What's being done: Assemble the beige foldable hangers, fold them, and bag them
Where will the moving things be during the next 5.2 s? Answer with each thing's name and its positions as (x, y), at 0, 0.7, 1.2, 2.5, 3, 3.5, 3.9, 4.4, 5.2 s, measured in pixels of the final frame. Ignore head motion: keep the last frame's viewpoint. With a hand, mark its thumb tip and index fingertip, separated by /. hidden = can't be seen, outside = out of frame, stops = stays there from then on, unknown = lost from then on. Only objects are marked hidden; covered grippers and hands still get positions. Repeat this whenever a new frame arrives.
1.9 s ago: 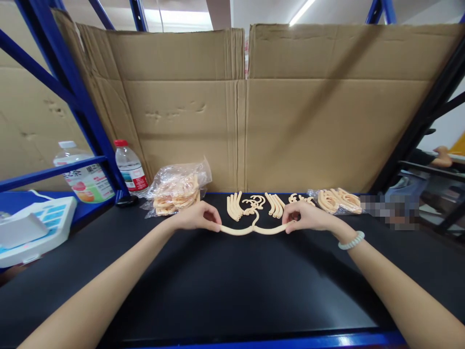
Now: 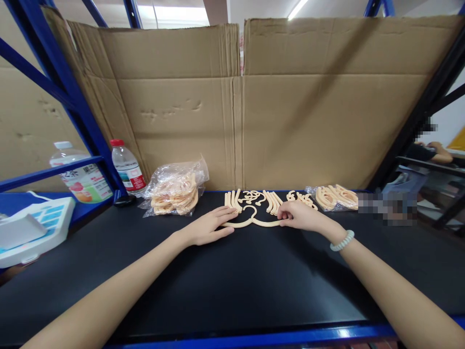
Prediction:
beige hanger arm: (227, 200) (227, 200) (227, 200) (205, 210) (192, 201) (196, 225) (199, 233) (183, 246) (192, 244)
beige hanger hook: hidden hidden hidden (261, 190) (260, 201) (251, 216) (257, 215) (248, 228) (248, 229)
left hand: (233, 231)/(242, 215) (222, 213)/(231, 208) (220, 212)/(231, 211) (218, 215)/(226, 216) (216, 200)/(220, 197) (240, 220)/(230, 212) (247, 228)/(237, 221) (247, 229)/(236, 226) (247, 230)/(240, 228)
right hand: (282, 223)/(280, 223) (279, 215)/(280, 219) (280, 212)/(282, 218) (259, 194)/(258, 195) (263, 200)/(261, 199) (257, 214)/(254, 210) (254, 221)/(260, 216) (249, 225)/(251, 229) (249, 228)/(252, 230)

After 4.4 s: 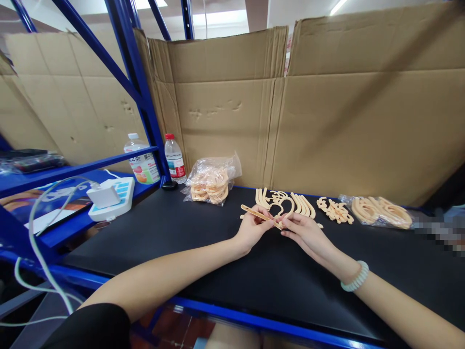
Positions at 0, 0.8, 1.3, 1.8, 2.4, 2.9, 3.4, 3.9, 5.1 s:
beige hanger hook: (280, 222) (280, 223) (285, 225) (287, 223) (288, 221) (288, 221) (288, 220) (290, 216) (290, 209)

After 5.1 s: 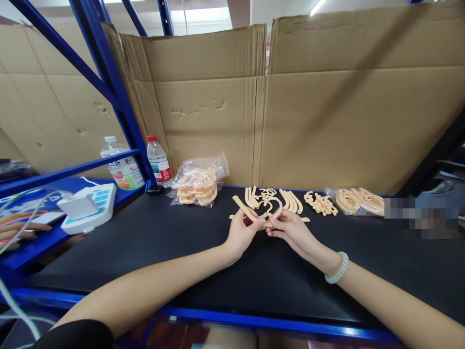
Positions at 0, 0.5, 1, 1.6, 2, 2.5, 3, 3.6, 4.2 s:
beige hanger arm: (247, 212) (249, 210) (248, 209) (248, 210) (246, 207) (249, 207) (248, 207) (241, 200) (247, 213)
beige hanger hook: (276, 207) (266, 205) (266, 204) (267, 203) (266, 203) (263, 208) (261, 199) (258, 188) (270, 202)
beige hanger arm: (285, 199) (285, 199) (284, 195) (292, 195) (285, 197) (280, 201) (279, 204) (289, 205) (287, 219)
left hand: (267, 220)/(256, 217) (272, 221)/(258, 215) (270, 219)/(256, 214) (269, 218)/(256, 213) (268, 215)/(254, 210) (271, 221)/(257, 212) (270, 222)/(257, 214) (260, 206)/(249, 203) (244, 216)/(240, 211)
right hand: (268, 217)/(274, 221) (275, 206)/(270, 209) (283, 208)/(280, 209) (298, 186)/(296, 188) (285, 201)/(288, 195) (273, 215)/(271, 207) (270, 220)/(270, 215) (284, 211)/(286, 203) (300, 222)/(302, 221)

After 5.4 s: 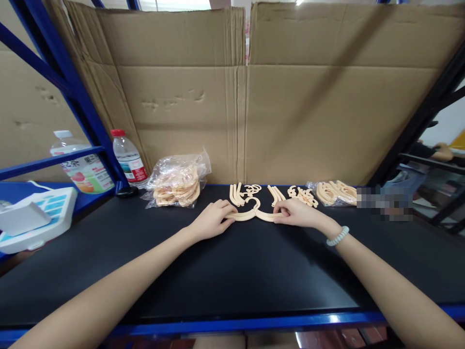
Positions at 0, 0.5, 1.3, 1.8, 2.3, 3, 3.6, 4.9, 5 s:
beige hanger arm: (232, 195) (232, 195) (232, 195) (232, 195) (232, 195) (232, 195) (220, 193) (234, 200) (231, 203)
beige hanger hook: hidden hidden (257, 188) (257, 188) (257, 188) (253, 187) (255, 175) (260, 205) (263, 198)
left hand: (233, 218)/(237, 216) (233, 218)/(238, 205) (227, 216)/(231, 213) (227, 215)/(231, 213) (226, 207)/(229, 203) (225, 202)/(233, 195) (218, 201)/(227, 203) (246, 215)/(242, 208) (246, 214)/(241, 210)
right hand: (275, 221)/(278, 219) (275, 214)/(275, 209) (290, 218)/(288, 211) (290, 218)/(289, 211) (288, 212)/(289, 208) (256, 188)/(255, 188) (256, 178)/(255, 181) (255, 215)/(262, 201) (256, 215)/(270, 203)

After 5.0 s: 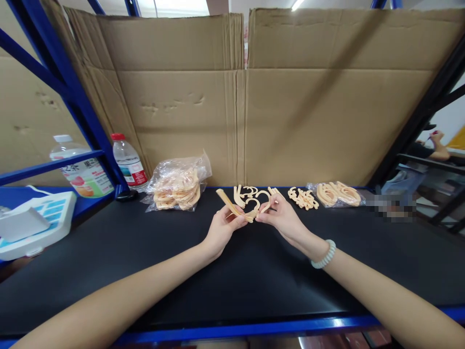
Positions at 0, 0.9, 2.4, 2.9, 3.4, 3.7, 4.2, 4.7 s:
beige hanger arm: (232, 207) (229, 215) (232, 208) stops
beige hanger hook: (264, 201) (258, 211) (256, 203) (256, 202) (257, 201) (256, 201) (252, 206) (253, 205)
beige hanger arm: (276, 200) (276, 200) (276, 200) (274, 194) (282, 191) (265, 186) (262, 194) (263, 198)
left hand: (248, 217)/(242, 213) (250, 219)/(241, 220) (256, 223)/(245, 216) (253, 221)/(242, 215) stops
right hand: (257, 217)/(271, 206) (255, 213)/(256, 215) (252, 215)/(257, 218) (274, 208)/(270, 207) (281, 185)/(277, 187) (272, 195)/(274, 189) (258, 214)/(256, 206) (256, 218)/(255, 209)

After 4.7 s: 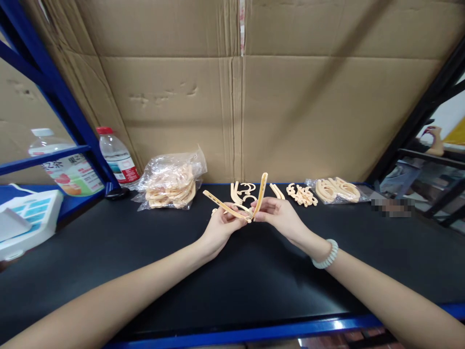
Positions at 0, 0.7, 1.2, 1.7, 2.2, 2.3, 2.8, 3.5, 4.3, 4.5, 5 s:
beige hanger arm: (225, 207) (226, 206) (223, 206) (218, 193) (234, 220) stops
beige hanger hook: (250, 203) (251, 202) (251, 199) (246, 181) (253, 204) (253, 204) (254, 204) stops
beige hanger arm: (261, 196) (259, 199) (261, 195) (271, 200) (271, 220) (271, 221) (272, 221) (271, 220) (272, 219) stops
left hand: (249, 220)/(238, 211) (248, 219)/(236, 213) (248, 218)/(236, 213) (224, 194)/(219, 192) (224, 221)/(220, 217) (223, 221)/(221, 219) (225, 223)/(227, 215) (227, 219)/(231, 216) (226, 221)/(230, 216) (226, 222)/(230, 216) (229, 207)/(235, 197)
right hand: (253, 217)/(252, 207) (249, 220)/(254, 215) (247, 218)/(256, 214) (277, 203)/(280, 200) (287, 219)/(288, 217) (287, 220)/(288, 218) (287, 220)/(286, 216) (287, 219)/(281, 213) (293, 219)/(283, 210) (291, 218)/(284, 211) (280, 201)/(278, 203)

